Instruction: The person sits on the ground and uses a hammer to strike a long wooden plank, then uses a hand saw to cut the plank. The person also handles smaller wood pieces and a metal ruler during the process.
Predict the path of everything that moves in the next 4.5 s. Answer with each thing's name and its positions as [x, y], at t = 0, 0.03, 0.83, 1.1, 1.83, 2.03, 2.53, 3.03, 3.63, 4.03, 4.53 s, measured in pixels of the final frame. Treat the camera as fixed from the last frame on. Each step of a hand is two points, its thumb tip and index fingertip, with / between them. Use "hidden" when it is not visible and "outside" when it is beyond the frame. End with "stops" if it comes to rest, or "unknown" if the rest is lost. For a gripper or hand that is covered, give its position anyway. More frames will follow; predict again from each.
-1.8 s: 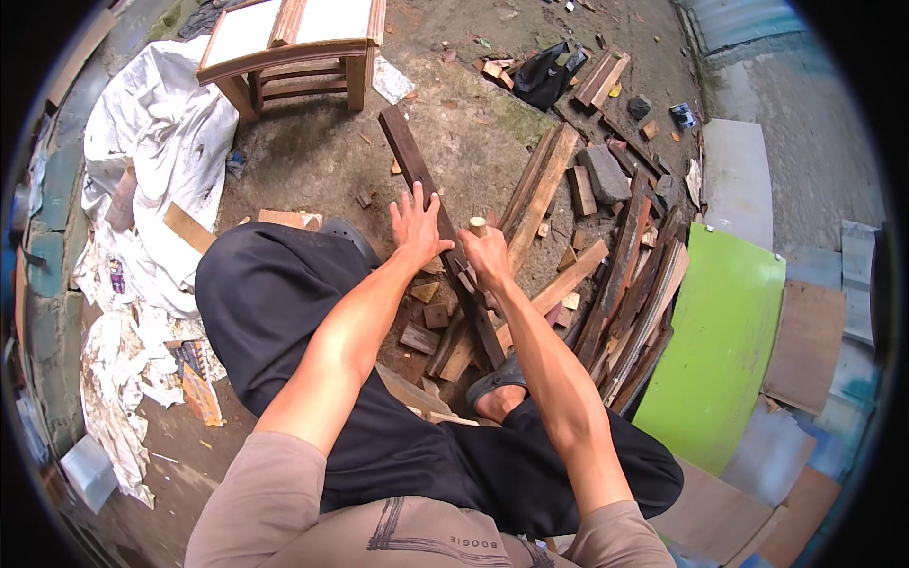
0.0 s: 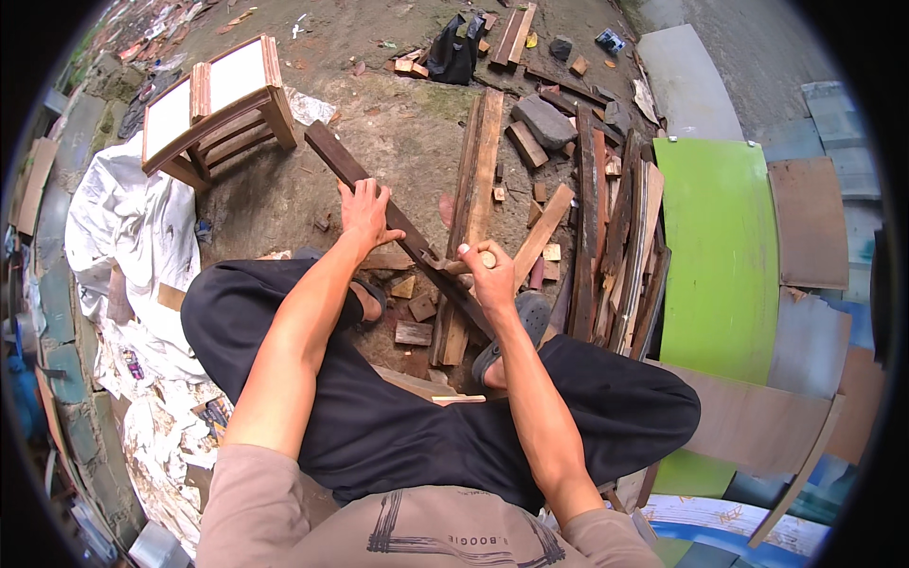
long dark wooden plank: [405, 234] [406, 232] [405, 222] [388, 221] [409, 239] stops
claw hammer with wooden handle: [466, 264] [468, 263] [451, 256] [443, 254] [407, 223] [409, 216] [414, 217] [409, 215] [403, 249] [401, 258] [452, 252]
left hand: [400, 236]/[383, 189] [400, 236]/[383, 190] [460, 276]/[456, 245] [443, 267]/[437, 255] [423, 224]/[418, 220] [410, 206]/[403, 206] [412, 210]/[408, 205] [407, 212]/[404, 210] [391, 272]/[377, 232] [364, 285]/[361, 250] [351, 255]/[356, 214]
right hand: [467, 245]/[465, 261] [466, 244]/[465, 261] [470, 227]/[460, 229] [464, 278]/[486, 267] [503, 264]/[502, 258] [506, 252]/[504, 245] [447, 302]/[447, 294] [441, 257]/[449, 256] [391, 241]/[406, 239] [400, 247]/[427, 242] [451, 239]/[467, 247]

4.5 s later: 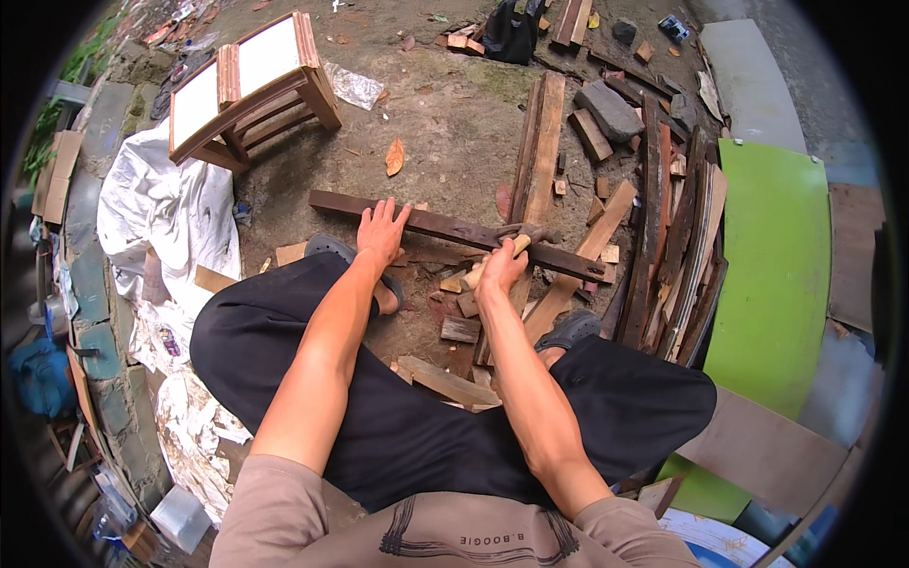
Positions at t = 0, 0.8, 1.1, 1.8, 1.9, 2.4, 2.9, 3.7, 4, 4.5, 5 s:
long dark wooden plank: [457, 230] [487, 244] stops
claw hammer with wooden handle: [504, 256] [541, 287] [555, 283] [520, 284] [530, 284] [543, 276] [556, 276] [526, 280] [504, 279] [510, 279] [518, 277]
left hand: [396, 251]/[403, 207] [443, 256]/[440, 217] [433, 257]/[433, 217] [433, 247]/[429, 219] [432, 247]/[428, 219] [430, 248]/[426, 221] [430, 248]/[425, 221] [421, 246]/[417, 219] stops
right hand: [504, 243]/[521, 250] [529, 291]/[541, 284] [541, 281]/[555, 276] [508, 289]/[524, 273] [521, 287]/[534, 272] [534, 278]/[546, 263] [542, 274]/[556, 264] [518, 282]/[531, 268] [510, 279]/[529, 266] stops

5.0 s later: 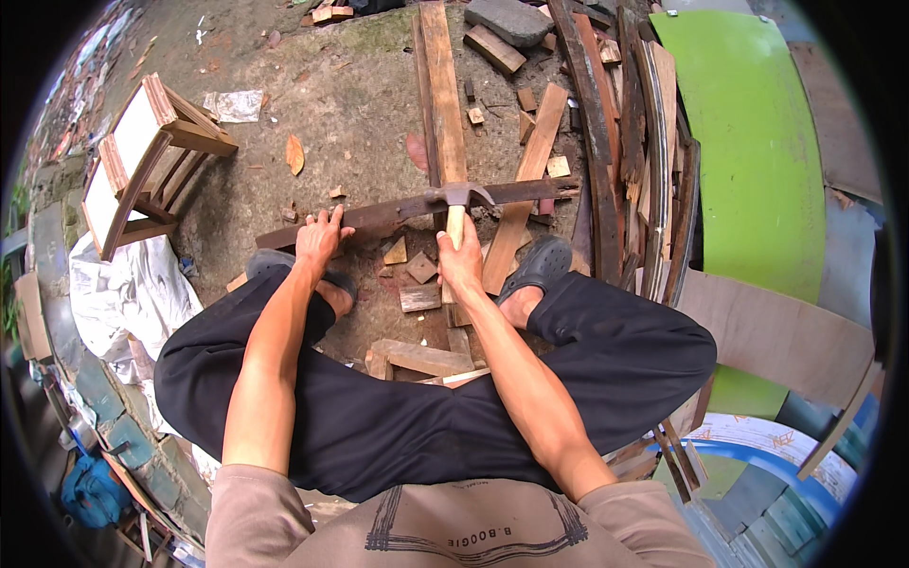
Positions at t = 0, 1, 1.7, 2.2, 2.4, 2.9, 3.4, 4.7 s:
long dark wooden plank: [419, 206] [413, 205] [414, 197] [426, 202] [427, 205] [295, 66] [353, 179] [415, 212]
claw hammer with wooden handle: [454, 229] [439, 238] [556, 261] [574, 284] [570, 290] [572, 280] [564, 280] [554, 274]
left hand: [352, 231]/[339, 206] [352, 227]/[340, 201] [378, 240]/[363, 224] [440, 226]/[420, 185] [432, 225]/[419, 182] [323, 51]/[291, 57] [284, 187]/[303, 190] [381, 201]/[377, 222]
right hand: [440, 236]/[462, 213] [420, 245]/[446, 219] [541, 264]/[553, 248] [559, 298]/[572, 271] [558, 299]/[571, 276] [562, 281]/[564, 262] [553, 279]/[554, 265] [542, 276]/[543, 266]

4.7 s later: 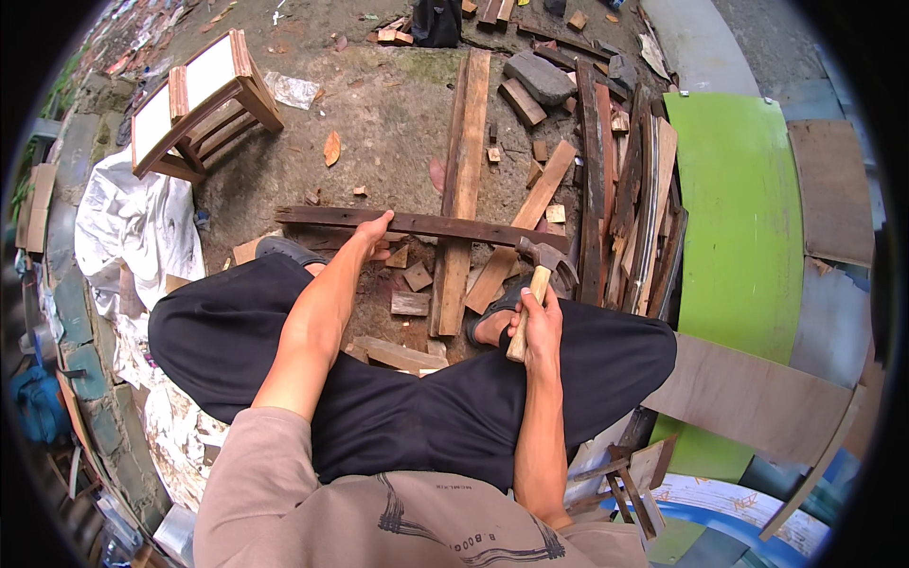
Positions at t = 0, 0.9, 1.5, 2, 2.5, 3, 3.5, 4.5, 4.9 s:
claw hammer with wooden handle: [537, 288] [520, 300] [504, 311] [473, 303] [477, 307] [474, 302] [473, 296] [476, 293] [464, 285]
grayish rectangular wood block: [411, 304] [411, 304] [414, 308] [384, 273] [392, 301] stops
small square brown wood block: [418, 277] [418, 277] [418, 277] [418, 277] [418, 277] [416, 273] [390, 257] [396, 222] [397, 223]
left hand: [395, 208]/[385, 229] [406, 308]/[407, 290] [412, 318]/[405, 294] [388, 279]/[375, 274] [397, 286]/[388, 276] [423, 288]/[419, 264] [388, 255]/[380, 247] [397, 232]/[384, 202] [390, 227]/[369, 199]
right hand: [526, 287]/[528, 282] [508, 300]/[516, 287] [493, 320]/[500, 300] [464, 314]/[475, 289] [467, 318]/[473, 293] [469, 319]/[475, 316] [473, 311]/[474, 294] [465, 286]/[472, 284] [451, 267]/[460, 277]

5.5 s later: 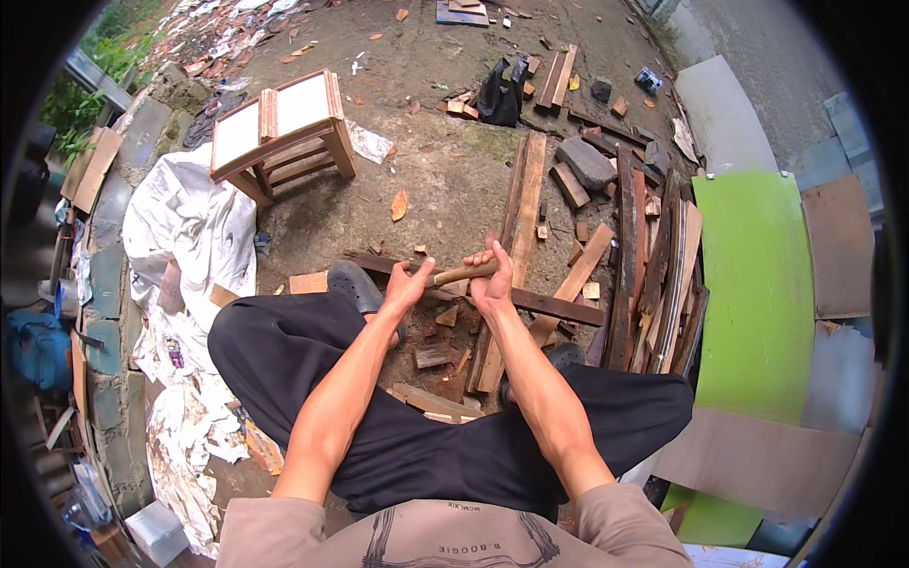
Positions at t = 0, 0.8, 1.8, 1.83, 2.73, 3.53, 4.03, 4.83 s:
claw hammer with wooden handle: [452, 274] [457, 269] [472, 273] [472, 275] [451, 281] [455, 286] [447, 282] [434, 269]
left hand: [432, 259]/[407, 264] [443, 287]/[425, 261] [441, 298]/[440, 270] [443, 299]/[442, 271] [455, 287]/[452, 265] [456, 286]/[460, 269] [456, 275]/[457, 267] [451, 274]/[453, 266]
right hand: [497, 240]/[490, 257] [463, 240]/[462, 260] [464, 274]/[473, 263] [464, 275]/[474, 265] [575, 244]/[537, 231] [520, 225]/[501, 211] [540, 231]/[527, 215] [472, 212]/[471, 197]

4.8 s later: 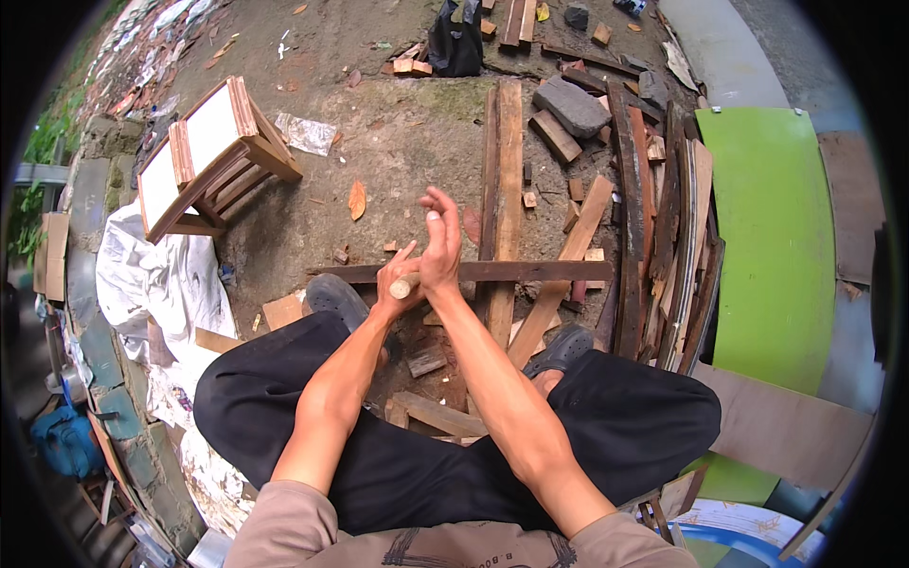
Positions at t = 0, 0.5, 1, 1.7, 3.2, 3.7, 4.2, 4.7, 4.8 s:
long dark wooden plank: [463, 271] [463, 271] [463, 271] [469, 257] [463, 249] stops
claw hammer with wooden handle: [405, 284] [382, 289] [392, 271] [368, 265] [427, 322] [431, 327] [434, 333] [466, 330] [490, 340]
left hand: [429, 275]/[431, 264] [413, 270]/[416, 255] [415, 271]/[418, 260] [394, 261]/[407, 261] [458, 333]/[467, 345] [456, 334]/[467, 351] [468, 347]/[465, 357] [474, 358]/[448, 353] [488, 369]/[464, 360]
right hand: [433, 218]/[430, 194] [388, 230]/[391, 200] [428, 224]/[436, 201] [495, 291]/[496, 272] [498, 347]/[501, 346] [497, 344]/[501, 341] [570, 307]/[568, 310] [494, 325]/[496, 316] [495, 331]/[500, 325]

